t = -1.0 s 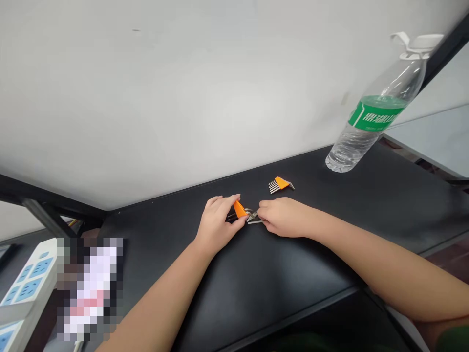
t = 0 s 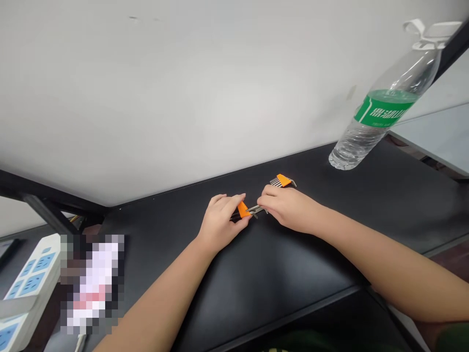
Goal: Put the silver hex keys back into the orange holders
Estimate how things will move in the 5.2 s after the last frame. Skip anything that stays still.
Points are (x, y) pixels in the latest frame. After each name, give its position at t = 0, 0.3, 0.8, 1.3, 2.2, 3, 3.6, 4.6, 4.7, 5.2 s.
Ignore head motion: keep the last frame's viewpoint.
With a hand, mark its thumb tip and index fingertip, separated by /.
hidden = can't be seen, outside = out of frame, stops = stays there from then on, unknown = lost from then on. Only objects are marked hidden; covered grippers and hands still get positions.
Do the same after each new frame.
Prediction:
orange hex key holder: (243, 210) (243, 211) (246, 213) (245, 211) (243, 208) (235, 199) (241, 203) (247, 210) stops
left hand: (246, 213)/(246, 196) (246, 215)/(247, 196) (249, 216)/(251, 198) (252, 218)/(247, 197) (246, 213)/(244, 196) (237, 205)/(235, 188) (244, 210)/(241, 192) (249, 217)/(250, 201) (248, 215)/(247, 198) (248, 215)/(247, 197)
right hand: (268, 204)/(266, 212) (268, 202)/(264, 210) (259, 214)/(252, 219) (251, 212)/(254, 213) (248, 206)/(250, 207) (266, 212)/(269, 215) (267, 203)/(267, 208) (263, 204)/(253, 209) (265, 202)/(258, 206) (271, 213)/(271, 216)

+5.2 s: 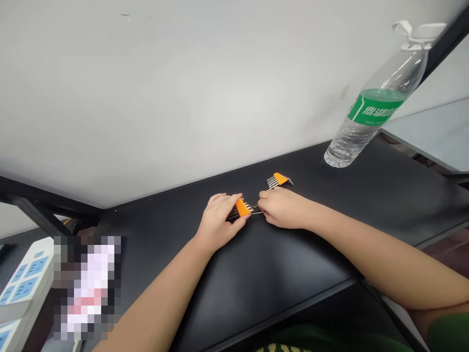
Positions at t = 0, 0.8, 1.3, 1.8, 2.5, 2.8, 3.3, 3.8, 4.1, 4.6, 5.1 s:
silver hex key: (257, 207) (251, 199) (250, 201) (250, 203) (250, 208) (248, 205) hidden hidden hidden hidden hidden
right hand: (267, 211)/(268, 214) (262, 195)/(260, 202) (264, 196)/(257, 203) (261, 200)/(255, 208) (248, 209)/(249, 209) (249, 201)/(255, 206) (263, 205)/(263, 210) (265, 201)/(264, 205) (259, 196)/(255, 203) (261, 197)/(256, 204) (262, 201)/(256, 210)

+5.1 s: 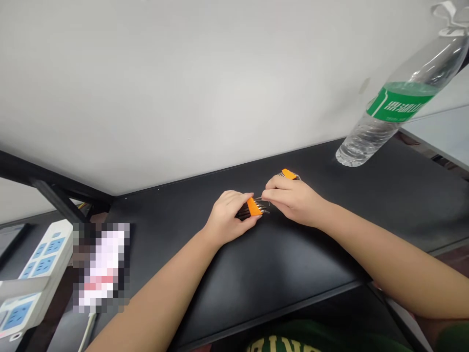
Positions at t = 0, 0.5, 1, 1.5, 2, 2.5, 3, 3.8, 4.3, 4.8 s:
orange hex key holder: (253, 207) (254, 209) (256, 212) (253, 205) (248, 199) (249, 202) (252, 203) (251, 204) (252, 206) (238, 193)
silver hex key: hidden hidden hidden hidden (263, 189) (260, 193) (256, 189) (252, 193) (254, 195) hidden
left hand: (258, 214)/(257, 197) (260, 217)/(258, 197) (263, 220)/(260, 200) (257, 212)/(256, 194) (251, 204)/(247, 186) (252, 206)/(251, 189) (257, 211)/(255, 193) (258, 211)/(255, 193) (258, 213)/(257, 195) (241, 198)/(236, 182)
right hand: (270, 196)/(264, 204) (267, 201)/(260, 205) (267, 191)/(267, 197) (258, 196)/(263, 201) (265, 196)/(265, 194) (267, 202)/(268, 199) (259, 188)/(258, 187) (255, 194)/(250, 192) (253, 194)/(260, 198) (289, 173)/(283, 163)

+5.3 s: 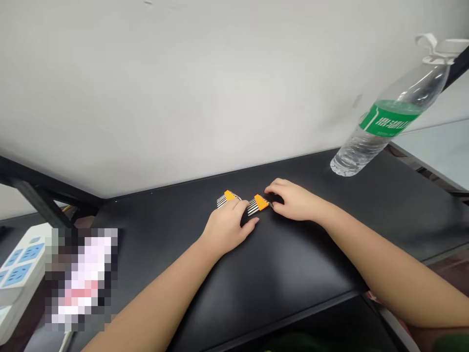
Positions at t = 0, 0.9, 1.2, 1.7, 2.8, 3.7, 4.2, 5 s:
orange hex key holder: (261, 202) (250, 208) (250, 209) (245, 205) (243, 202) (242, 202) (241, 202) (254, 214)
bunch of large silver hex keys: hidden (257, 208) (258, 209) (256, 203) (258, 195) (267, 197) (269, 205) hidden
left hand: (253, 219)/(249, 207) (252, 214)/(248, 203) (250, 216)/(248, 204) (248, 213)/(244, 202) (247, 210)/(240, 201) (246, 210)/(242, 203) (246, 208)/(242, 203) (257, 221)/(255, 206)
right hand: (275, 203)/(264, 195) (260, 211)/(261, 211) (260, 212)/(260, 211) (265, 208)/(264, 204) (265, 185)/(270, 195) (272, 189)/(275, 191) (279, 202)/(272, 201) (255, 211)/(258, 214)

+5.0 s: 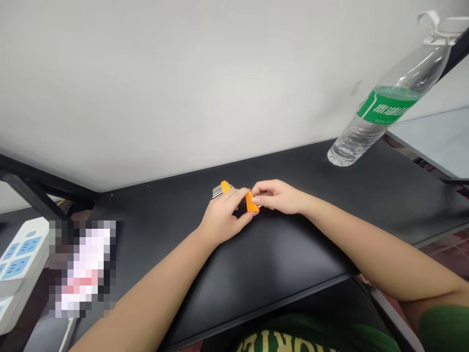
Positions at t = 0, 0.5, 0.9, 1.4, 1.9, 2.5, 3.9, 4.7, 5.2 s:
orange hex key holder: (251, 203) (253, 206) (250, 211) (247, 205) (243, 201) stops
bunch of large silver hex keys: hidden hidden hidden hidden (264, 204) (264, 204) (264, 204) (262, 191) (260, 191)
bunch of small silver hex keys: hidden (254, 198) (253, 202) (253, 195) (260, 186) (264, 189) (263, 195) (263, 189) hidden
left hand: (254, 211)/(252, 197) (255, 215)/(254, 198) (256, 217)/(249, 204) (252, 211)/(244, 199) (248, 205)/(240, 195) (248, 205)/(240, 194) (247, 206)/(240, 195) (247, 207)/(242, 195) (244, 205)/(241, 191)
right hand: (251, 200)/(255, 204) (254, 203)/(260, 205) (256, 204)/(261, 205) (258, 188)/(265, 193) (257, 176)/(269, 182) (264, 178)/(271, 185) (274, 193)/(271, 196) (274, 192)/(268, 187) (276, 195)/(276, 200)

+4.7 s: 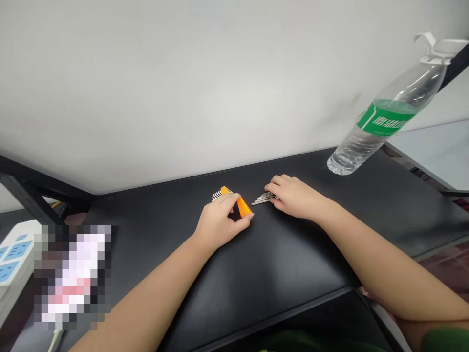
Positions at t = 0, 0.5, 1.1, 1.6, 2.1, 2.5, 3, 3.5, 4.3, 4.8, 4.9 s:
silver hex key: hidden (263, 205) (257, 206) (257, 208) (254, 219) (255, 215) hidden hidden hidden hidden hidden
silver hex key: hidden hidden hidden hidden hidden (265, 197) (255, 207) (255, 207) (257, 214) (251, 212) (251, 210)
left hand: (248, 214)/(242, 201) (244, 212)/(241, 198) (243, 212)/(239, 203) (247, 216)/(238, 212) (247, 216)/(241, 213) (247, 213)/(241, 205) (243, 212)/(243, 203) (245, 212)/(242, 203) (251, 218)/(250, 201) (245, 214)/(249, 199) (242, 212)/(247, 197)
right hand: (275, 199)/(268, 194) (277, 202)/(277, 207) (270, 205)/(265, 209) (274, 203)/(264, 210) (262, 220)/(254, 221) (273, 195)/(272, 198) (271, 207)/(269, 211) (272, 204)/(268, 212) (254, 215)/(257, 209) (265, 203)/(260, 201) (273, 196)/(270, 198)

